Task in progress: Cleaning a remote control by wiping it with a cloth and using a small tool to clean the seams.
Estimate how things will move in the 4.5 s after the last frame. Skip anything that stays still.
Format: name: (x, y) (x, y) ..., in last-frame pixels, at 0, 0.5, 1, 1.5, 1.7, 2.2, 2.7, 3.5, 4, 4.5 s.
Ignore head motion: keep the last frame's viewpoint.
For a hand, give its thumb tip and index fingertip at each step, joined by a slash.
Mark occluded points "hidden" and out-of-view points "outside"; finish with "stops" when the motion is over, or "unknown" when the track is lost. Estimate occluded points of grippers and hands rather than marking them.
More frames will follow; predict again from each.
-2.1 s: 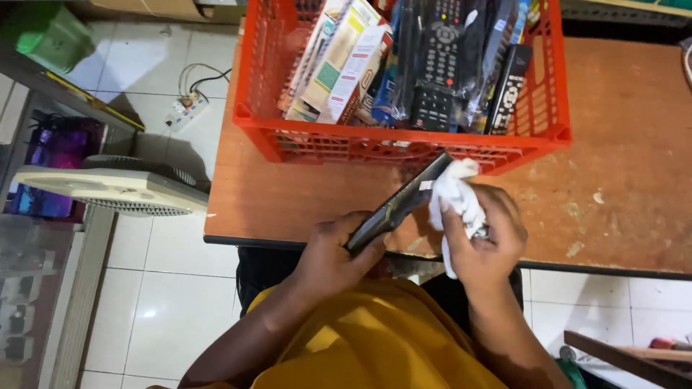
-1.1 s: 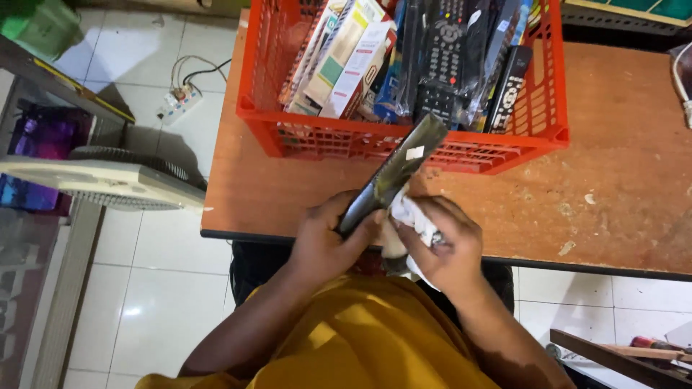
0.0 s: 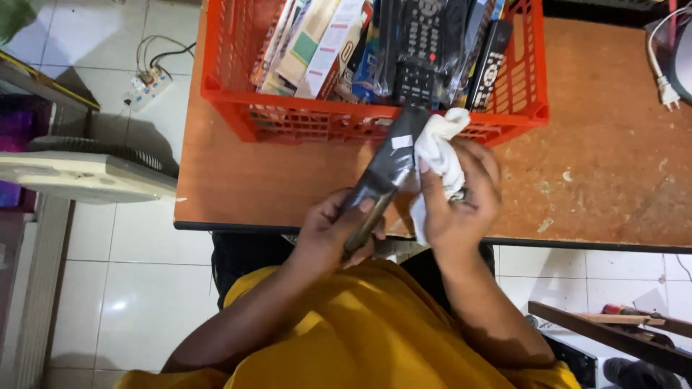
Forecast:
black remote control in plastic wrap: (384, 178) (370, 163) (369, 166) (371, 176) (364, 181) (372, 183) (377, 178) (372, 171) (380, 174) (386, 172)
white cloth: (439, 160) (389, 196) (412, 163) (432, 152) (402, 179) (395, 209) (376, 194) (383, 196) (414, 170) (385, 211)
left hand: (370, 199)/(372, 208) (356, 197)/(362, 206) (364, 202)/(366, 203) (357, 207)/(365, 207) (354, 212)/(358, 214) (362, 213)/(360, 209) (367, 216)/(357, 197) (367, 209)/(355, 189) (376, 219)/(363, 187) (366, 219)/(374, 192)
right hand: (427, 167)/(447, 151) (377, 210)/(393, 192) (407, 201)/(415, 185) (425, 166)/(436, 146) (409, 195)/(416, 171) (399, 220)/(402, 199) (372, 219)/(370, 192) (375, 217)/(384, 189) (409, 185)/(424, 160) (386, 232)/(390, 214)

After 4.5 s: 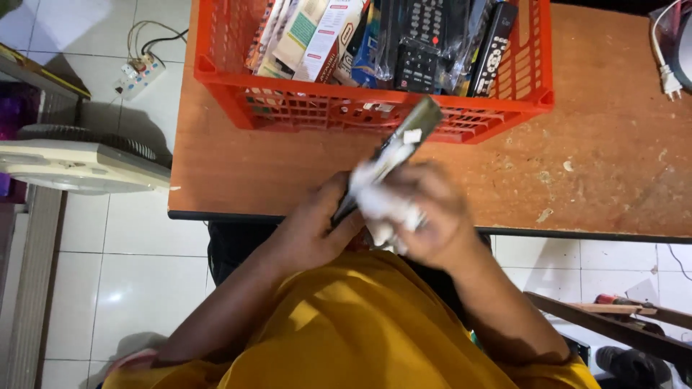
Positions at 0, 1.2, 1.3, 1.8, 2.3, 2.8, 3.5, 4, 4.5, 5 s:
black remote control in plastic wrap: (385, 157) (373, 158) (383, 166) (375, 170) (370, 168) (386, 164) (465, 137) (388, 202) (328, 166) (343, 144)
white cloth: (384, 197) (390, 177) (437, 141) (411, 165) (383, 193) (430, 148) (384, 153) (410, 267) (427, 258) (369, 248)
left hand: (365, 205)/(373, 177) (359, 203)/(369, 178) (372, 220)/(374, 190) (365, 208)/(358, 179) (361, 208)/(358, 179) (377, 213)/(368, 172) (394, 232)/(403, 172) (413, 242)/(398, 194) (345, 187)/(346, 163) (346, 153)/(345, 124)
right hand: (385, 218)/(389, 199) (387, 192)/(392, 166) (439, 140)/(452, 122) (411, 167)/(427, 144) (376, 200)/(385, 173) (429, 169)/(439, 141) (407, 195)/(431, 160) (421, 234)/(399, 204) (454, 246)/(443, 211) (365, 249)/(368, 234)

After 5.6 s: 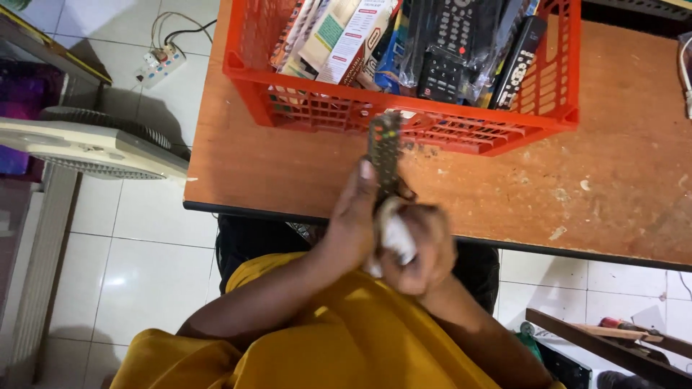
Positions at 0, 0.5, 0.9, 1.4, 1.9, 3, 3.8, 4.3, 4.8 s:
black remote control in plastic wrap: (385, 168) (401, 180) (408, 177) (390, 165) (404, 185) (375, 171) (389, 192) (382, 167) (368, 174)
white cloth: (395, 234) (403, 238) (425, 204) (391, 223) (422, 211) (380, 209) (412, 182) (407, 178) (379, 238)
left hand: (370, 171)/(394, 161) (386, 194)/(406, 176) (392, 194)/(405, 175) (375, 167)/(395, 164) (393, 206)/(407, 190) (353, 181)/(379, 177) (390, 203)/(400, 186) (368, 198)/(374, 210) (341, 174)/(356, 146)
right hand: (391, 240)/(399, 219) (403, 230)/(416, 214) (413, 210)/(437, 189) (385, 230)/(397, 207) (414, 209)/(432, 190) (377, 211)/(380, 196) (412, 184)/(428, 158) (401, 187)/(425, 164) (367, 248)/(376, 223)

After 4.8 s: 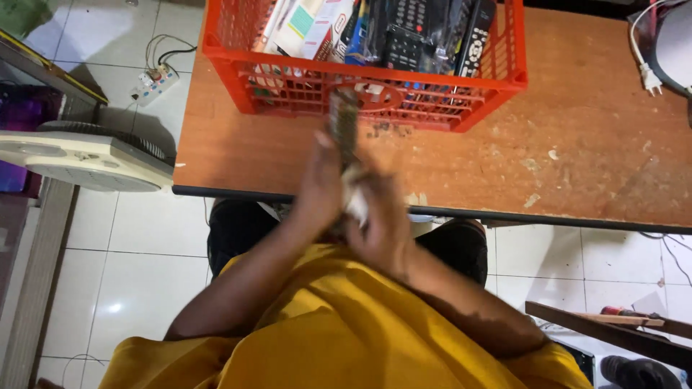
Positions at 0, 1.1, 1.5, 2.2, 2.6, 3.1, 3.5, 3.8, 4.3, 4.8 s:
black remote control in plastic wrap: (345, 146) (348, 149) (347, 152) (355, 129) (353, 133) (348, 137) (345, 137) (347, 128) (361, 126) (368, 124)
white cloth: (356, 198) (380, 137) (380, 142) (398, 143) (396, 147) (397, 150) (393, 150) (387, 144) (387, 135) (385, 136)
left hand: (318, 142)/(334, 123) (371, 107)/(371, 133) (378, 119)/(376, 138) (341, 142)/(338, 114) (339, 142)/(335, 113) (341, 141)/(340, 122) (343, 146)/(335, 125) (344, 138)/(341, 123) (363, 128)/(368, 120) (362, 135)/(361, 114)
right hand: (345, 207)/(352, 184) (370, 145)/(376, 121) (370, 147)/(381, 128) (401, 128)/(417, 123) (399, 134)/(416, 127) (401, 142)/(421, 130) (398, 141)/(415, 130) (394, 127)/(409, 119) (392, 126)/(404, 118) (392, 124)/(401, 114)

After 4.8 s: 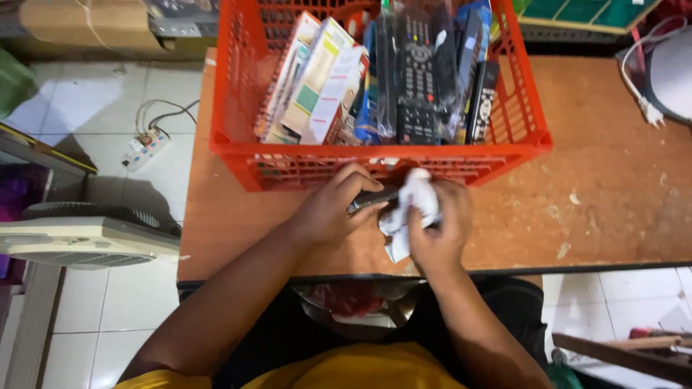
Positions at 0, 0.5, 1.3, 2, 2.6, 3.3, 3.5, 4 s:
black remote control in plastic wrap: (387, 194) (377, 212) (399, 202) (391, 203) (391, 204) (394, 203) stops
white cloth: (411, 211) (397, 223) (425, 211) (409, 220) (408, 220) (411, 218) (411, 218) (422, 215)
left hand: (382, 206)/(378, 185) (379, 223)/(372, 201) (386, 217)/(376, 201) stops
right hand: (417, 198)/(427, 187) (399, 214)/(406, 199) (437, 194)/(443, 177) (417, 202)/(422, 188) (417, 204)/(422, 190) (421, 200)/(429, 187) (422, 199)/(430, 186) (437, 193)/(445, 184)

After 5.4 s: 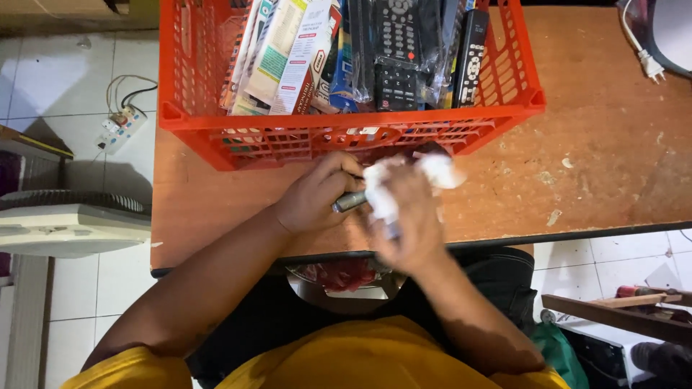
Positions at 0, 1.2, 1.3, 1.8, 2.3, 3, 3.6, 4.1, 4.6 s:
black remote control in plastic wrap: (373, 192) (394, 175) (387, 172) (373, 175) (302, 182) (387, 160) outside outside outside
white cloth: (395, 182) (376, 193) (374, 189) (389, 212) (399, 217) (448, 175) (495, 29) outside outside
left hand: (364, 197)/(359, 188) (362, 205)/(340, 176) (360, 197)/(341, 175) (364, 191)/(345, 155) (321, 177)/(332, 148) (397, 180)/(401, 131) (418, 7)/outside outside outside
right hand: (373, 214)/(382, 180) (342, 241)/(329, 219) (370, 214)/(350, 189) (402, 185)/(403, 161) (411, 179)/(399, 182) (480, 146)/(514, 128) outside outside outside

